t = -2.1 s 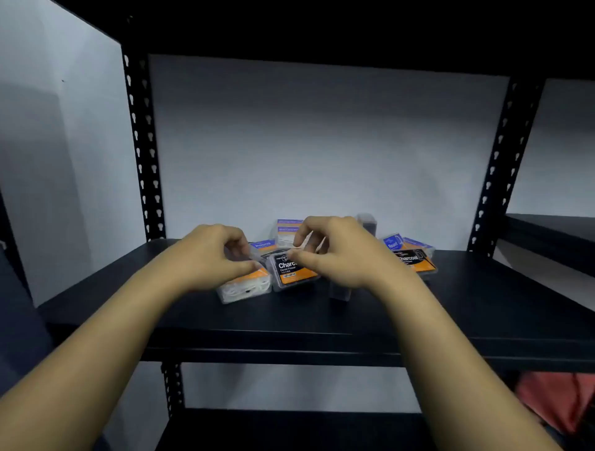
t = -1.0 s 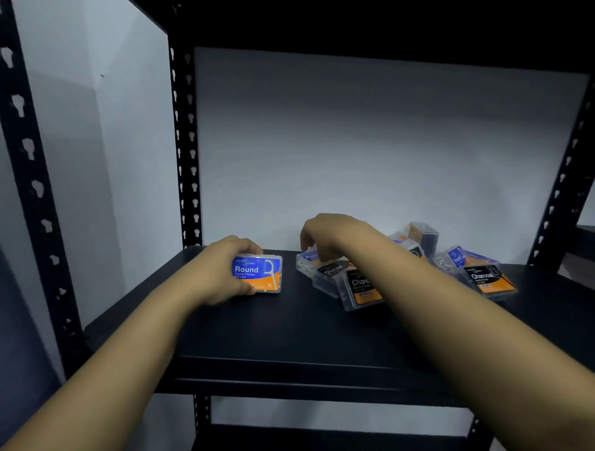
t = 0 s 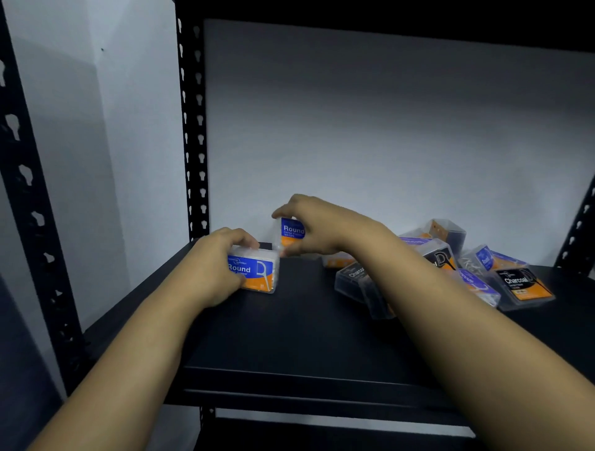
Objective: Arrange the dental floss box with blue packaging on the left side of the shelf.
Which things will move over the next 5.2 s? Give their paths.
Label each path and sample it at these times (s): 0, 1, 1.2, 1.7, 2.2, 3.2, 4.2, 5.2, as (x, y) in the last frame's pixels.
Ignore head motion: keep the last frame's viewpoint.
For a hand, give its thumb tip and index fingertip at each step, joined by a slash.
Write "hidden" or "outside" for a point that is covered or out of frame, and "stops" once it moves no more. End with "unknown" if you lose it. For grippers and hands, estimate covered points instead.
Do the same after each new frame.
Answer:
blue Round floss box: (252, 271) (220, 291) (208, 299) (197, 306) (196, 315) (193, 322) (231, 340) hidden
blue Round floss box: (296, 234) (307, 300) (293, 303) (284, 316) (285, 321) (274, 324) (280, 328) hidden
left hand: (241, 277)/(260, 246) (219, 287)/(236, 263) (209, 294)/(226, 269) (211, 297)/(214, 279) (200, 296)/(215, 282) (205, 305)/(209, 286) (354, 268)/(329, 246) (421, 242)/(407, 231)
right hand: (281, 250)/(276, 211) (278, 328)/(280, 265) (276, 328)/(275, 262) (272, 325)/(260, 286) (279, 324)/(263, 287) (267, 332)/(258, 281) (390, 287)/(393, 262) (486, 240)/(474, 225)

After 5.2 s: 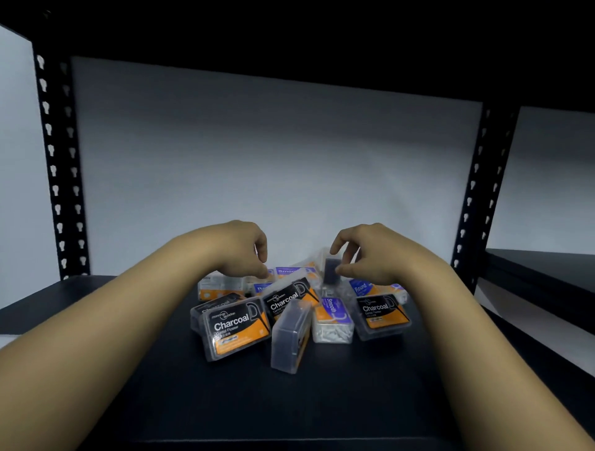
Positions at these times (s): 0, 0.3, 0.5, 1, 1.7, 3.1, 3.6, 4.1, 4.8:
blue Round floss box: (360, 288) (361, 286) (359, 285) (358, 293) (341, 280) (334, 283) (333, 281) (335, 258) (241, 281)
blue Round floss box: (260, 284) (260, 284) (260, 284) (265, 279) (258, 275) (261, 289) (276, 266) (273, 255) (116, 287)
left hand: (271, 273)/(265, 261) (267, 282)/(266, 269) (269, 285)/(269, 270) (268, 297)/(265, 277) (262, 296)/(264, 277) (282, 271)/(288, 270) (289, 247)/(288, 243) (301, 235)/(285, 238) (143, 242)/(166, 243)
right hand: (339, 268)/(332, 253) (360, 286)/(345, 263) (366, 296)/(346, 271) (362, 301)/(354, 276) (343, 284)/(329, 260) (318, 290)/(313, 264) (325, 283)/(313, 254) (326, 260)/(326, 240) (199, 259)/(213, 257)

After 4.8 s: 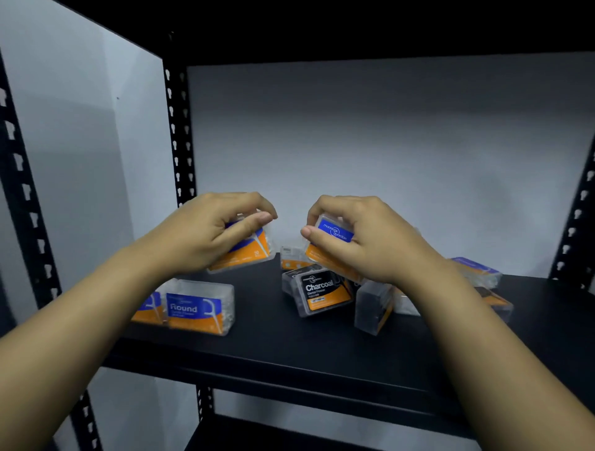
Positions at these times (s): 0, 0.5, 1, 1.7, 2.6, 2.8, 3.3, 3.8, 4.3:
blue Round floss box: (147, 306) (147, 306) (147, 306) (147, 306) (174, 305) (180, 305) (188, 306) (197, 311) (197, 311)
blue Round floss box: (335, 247) (275, 295) (268, 318) stops
blue Round floss box: (242, 246) (160, 246) (163, 248) (163, 270) (157, 265) (157, 265) (157, 265) (157, 265) (176, 269)
left hand: (264, 211)/(275, 213) (171, 218)/(190, 214) (182, 230)/(196, 222) (177, 250)/(190, 242) (152, 300)/(173, 284) (160, 299)/(174, 285) (161, 301)/(173, 284) (173, 260)/(180, 243) (173, 274)/(185, 265)
right hand: (306, 225)/(313, 225) (222, 279)/(242, 266) (209, 303)/(230, 290) (207, 282)/(222, 289) (203, 284)/(219, 293) (201, 288)/(220, 293) (205, 271)/(225, 283) (190, 300)/(214, 292) (196, 305)/(213, 291)

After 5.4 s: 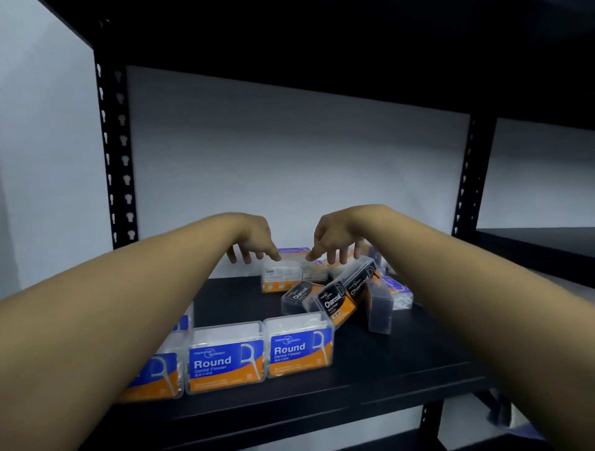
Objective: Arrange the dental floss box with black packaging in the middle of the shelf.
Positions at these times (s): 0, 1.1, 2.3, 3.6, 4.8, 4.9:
purple Smooth floss box: (340, 258) (340, 258) (340, 258) (349, 254) (350, 239) (360, 236)
purple Smooth floss box: (282, 277) (278, 281) (259, 282) stops
left hand: (281, 259)/(267, 256) (277, 283)/(276, 274) (356, 282)/(337, 269) (364, 270)/(352, 246) (361, 227)/(360, 217) (373, 223)/(374, 213)
right hand: (307, 258)/(324, 259) (323, 260)/(329, 257) (373, 244)/(369, 246) (405, 262)/(416, 267) (405, 269)/(398, 251) (405, 268)/(397, 250)

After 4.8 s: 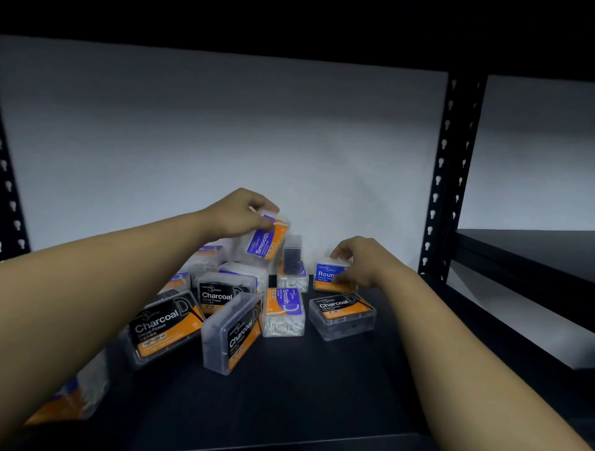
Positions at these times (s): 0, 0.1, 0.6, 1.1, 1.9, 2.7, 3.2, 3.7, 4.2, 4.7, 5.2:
blue Round floss box: (334, 275) (334, 275) (343, 273) (355, 279) (367, 281) (307, 232) (270, 255) (210, 265) (92, 281) (35, 312) (31, 327)
purple Smooth floss box: (266, 238) (276, 234) (314, 277) (332, 279) (336, 280) (335, 275) stops
left hand: (270, 224)/(276, 211) (282, 219)/(290, 205) (333, 247)/(319, 241) (290, 249)/(276, 247) (341, 278)/(327, 271) (273, 256)/(260, 258) (198, 283)/(197, 279) (121, 263)/(132, 259) outside/(12, 274) outside outside
right hand: (333, 279)/(333, 254) (333, 277)/(333, 254) (340, 274)/(339, 255) (344, 272)/(345, 256) (367, 272)/(368, 256) (312, 228)/(315, 217) (272, 248)/(272, 230) (209, 256)/(204, 231) (77, 271)/(85, 253) (9, 307)/(28, 288) (2, 333)/(14, 316)

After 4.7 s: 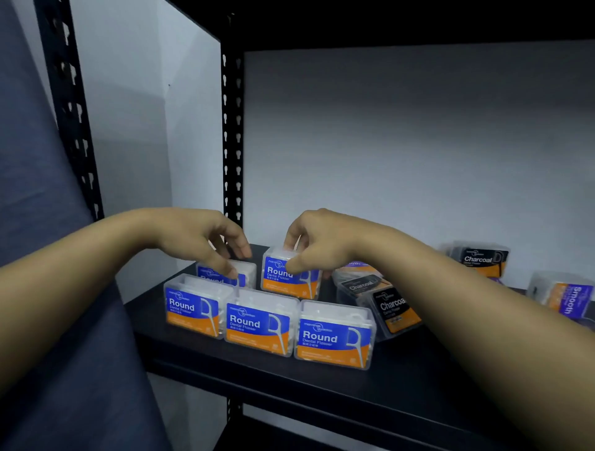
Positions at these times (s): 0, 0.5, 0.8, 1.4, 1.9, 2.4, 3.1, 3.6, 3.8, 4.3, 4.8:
blue Round floss box: (226, 275) (232, 276) (232, 275) (279, 290) stops
blue Round floss box: (291, 274) (284, 284) (283, 284) (283, 284) hidden hidden hidden hidden hidden hidden hidden
blue Round floss box: hidden hidden hidden (400, 265) (400, 265) (400, 265) (391, 263) (392, 263) (392, 263) (401, 254) (416, 232)
purple Smooth floss box: (384, 248) (384, 248) (384, 248) (384, 248) (384, 248) (383, 249) (369, 249) (369, 250) (368, 249) stops
left hand: (236, 274)/(250, 258) (242, 282)/(255, 274) (246, 281)/(259, 274) (309, 236)/(310, 230) (380, 251)/(384, 224) (386, 273)/(390, 238) (366, 274)/(375, 239) (369, 279)/(373, 241) stops
right hand: (287, 267)/(289, 255) (279, 286)/(277, 274) (276, 287)/(275, 277) (348, 235)/(353, 233) (414, 244)/(422, 240) (410, 265)/(406, 253) (400, 265)/(399, 256) (408, 260)/(399, 248) (401, 266)/(402, 260) (407, 268)/(405, 244) (403, 258)/(400, 223)

